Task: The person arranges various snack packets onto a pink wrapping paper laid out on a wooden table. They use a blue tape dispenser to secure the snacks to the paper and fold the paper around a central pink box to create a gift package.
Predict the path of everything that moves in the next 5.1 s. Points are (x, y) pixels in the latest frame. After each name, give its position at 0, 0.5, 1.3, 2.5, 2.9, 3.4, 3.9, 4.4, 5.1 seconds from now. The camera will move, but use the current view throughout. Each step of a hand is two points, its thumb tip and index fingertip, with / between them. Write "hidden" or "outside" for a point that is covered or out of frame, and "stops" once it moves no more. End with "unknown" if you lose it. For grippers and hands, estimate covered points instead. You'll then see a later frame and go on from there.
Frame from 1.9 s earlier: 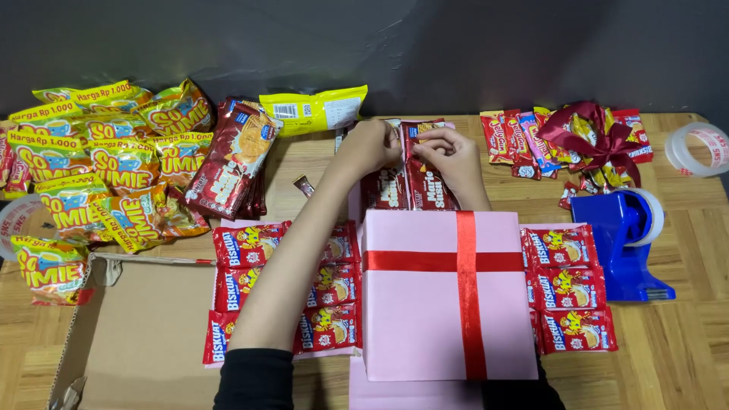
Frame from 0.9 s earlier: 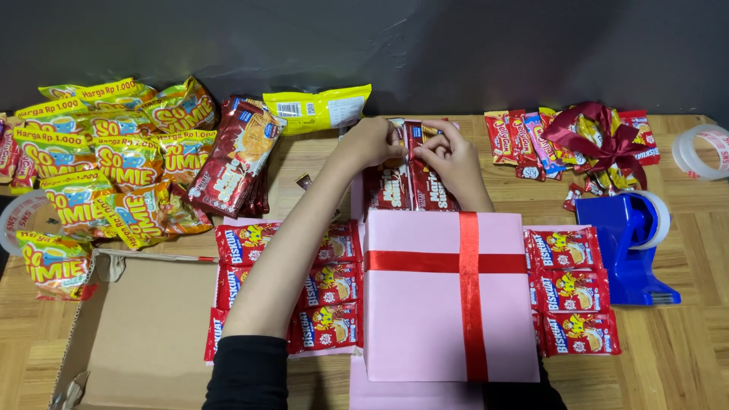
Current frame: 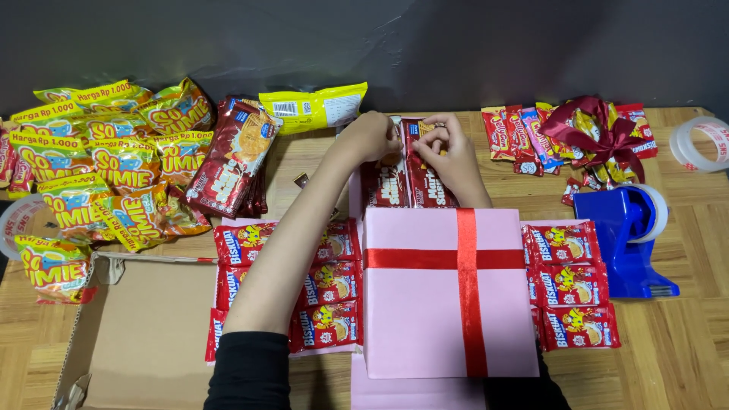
left hand: (396, 148)/(390, 148) (398, 147)/(386, 144) (399, 151)/(388, 146) (400, 137)/(385, 130) (398, 125)/(383, 126) (400, 173)/(386, 134) (407, 166)/(392, 132) (403, 140)/(387, 124) (401, 147)/(390, 126)
right hand: (414, 146)/(424, 123) (415, 151)/(417, 144) (413, 150)/(411, 140) (410, 163)/(411, 160) (424, 143)/(428, 125) (413, 145)/(427, 128) (418, 137)/(424, 124) (409, 141)/(412, 136) (409, 147)/(412, 144)

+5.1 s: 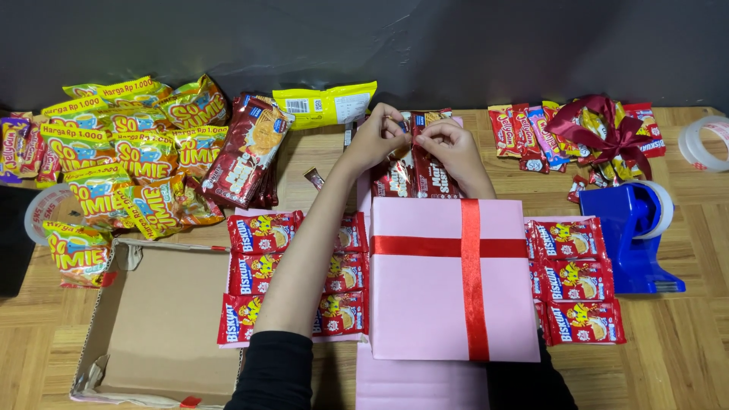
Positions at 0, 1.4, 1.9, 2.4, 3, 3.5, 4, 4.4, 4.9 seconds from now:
right hand: (417, 140)/(421, 137) (416, 146)/(426, 132) (420, 143)/(418, 136) (417, 146)/(415, 140) (417, 147)/(422, 130) (420, 144)/(425, 127) (417, 148)/(423, 129) (421, 143)/(426, 127) (432, 133)/(437, 115)

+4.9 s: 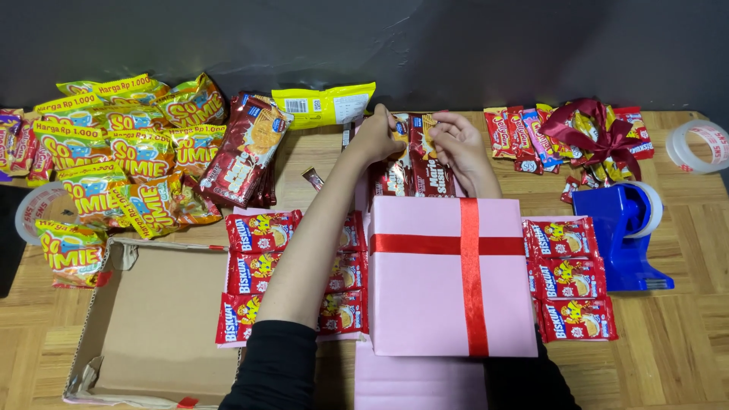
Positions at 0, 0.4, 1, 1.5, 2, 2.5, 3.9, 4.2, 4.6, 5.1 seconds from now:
piece of clear tape: hidden hidden hidden (641, 264) (653, 287) (659, 294) (467, 134) (463, 136) (462, 140) (463, 146)
left hand: (404, 148)/(391, 127) (392, 116)/(399, 103) outside/(649, 404) (600, 313)/(600, 302) (596, 304)/(598, 293) (636, 319)/(638, 310) (394, 135)/(409, 122) (401, 139)/(411, 129) (413, 161)/(427, 154) (413, 161)/(426, 157)
right hand: (431, 132)/(436, 115) (576, 100)/(568, 84) (691, 246)/(689, 236) (651, 262)/(664, 245) (668, 289)/(691, 265) (666, 291)/(674, 271) (475, 131)/(475, 99) (477, 129)/(467, 113) (474, 132)/(462, 118) (470, 137)/(467, 105)

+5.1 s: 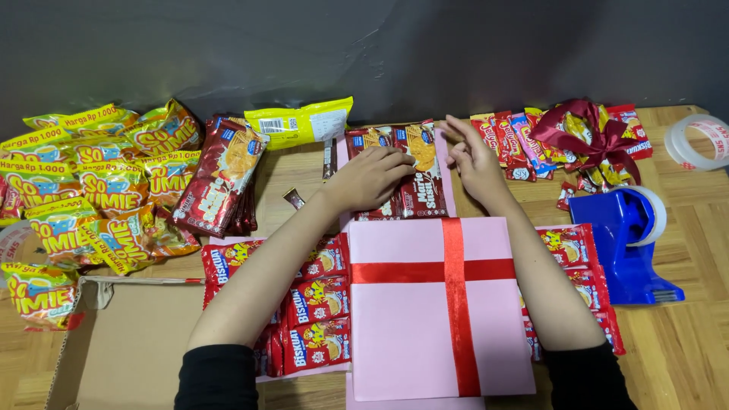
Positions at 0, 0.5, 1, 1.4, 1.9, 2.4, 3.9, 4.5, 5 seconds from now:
piece of clear tape: (448, 158) (449, 158) (438, 160) (440, 160) (436, 168) (442, 157) (438, 162) (439, 169) (429, 164)
right hand: (455, 148)/(448, 117) (455, 149)/(457, 107) (438, 159)/(456, 108) (443, 162)/(452, 112) (441, 163)/(443, 112) (469, 158)/(446, 160) (461, 171)/(438, 169) (461, 167)/(444, 176) (459, 167)/(430, 167)

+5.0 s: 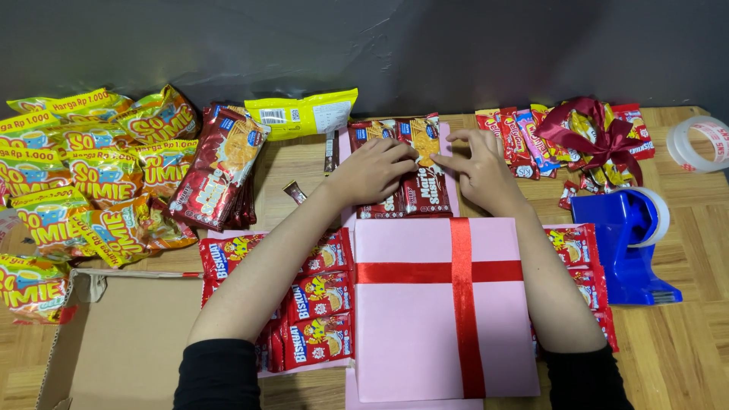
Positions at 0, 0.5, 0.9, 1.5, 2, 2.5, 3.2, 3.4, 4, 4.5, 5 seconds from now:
piece of clear tape: hidden hidden hidden hidden hidden (650, 258) (656, 272) (654, 282) (646, 290) (680, 300) (564, 228)
left hand: (397, 177)/(410, 170) (397, 176)/(409, 171) (398, 176)/(408, 170) (416, 132)/(416, 140) (584, 202)/(587, 197) (605, 277)/(599, 262) (606, 303)/(656, 280) (619, 316)/(655, 289) (602, 299)/(641, 275) (607, 405)/(615, 386) (433, 289)/(455, 277)
right hand: (465, 162)/(436, 161) (472, 166)/(449, 170) (475, 165)/(449, 170) (482, 176)/(446, 165) (628, 214)/(603, 193) (669, 254)/(667, 247) (666, 275)/(697, 254) (667, 284)/(690, 259) (659, 292)/(673, 267) (686, 296)/(693, 294) (571, 233)/(569, 227)

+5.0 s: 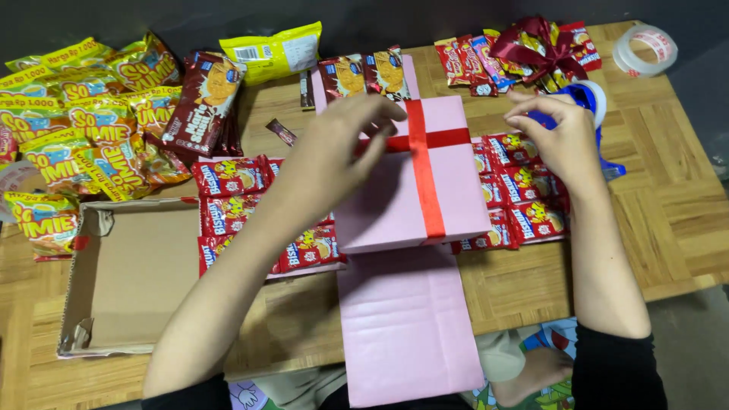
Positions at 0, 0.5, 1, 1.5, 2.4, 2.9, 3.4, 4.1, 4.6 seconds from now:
piece of clear tape: (506, 118) (392, 63) (320, 76) (320, 81) (317, 94) (318, 93) (317, 99) stops
left hand: (381, 134)/(397, 121) (295, 99)/(303, 92) (317, 90)/(312, 68) (298, 91)/(295, 76) (307, 99)/(302, 77) (308, 97)/(303, 75) (307, 100)/(303, 78) (307, 104)/(303, 79) (309, 106)/(301, 79)
right hand: (512, 122)/(509, 117) (397, 66)/(394, 56) (331, 65)/(325, 25) (338, 71)/(328, 45) (349, 95)/(323, 94) (357, 95)/(323, 90) (351, 94)/(323, 101) (345, 99)/(327, 106) (346, 99)/(326, 106)

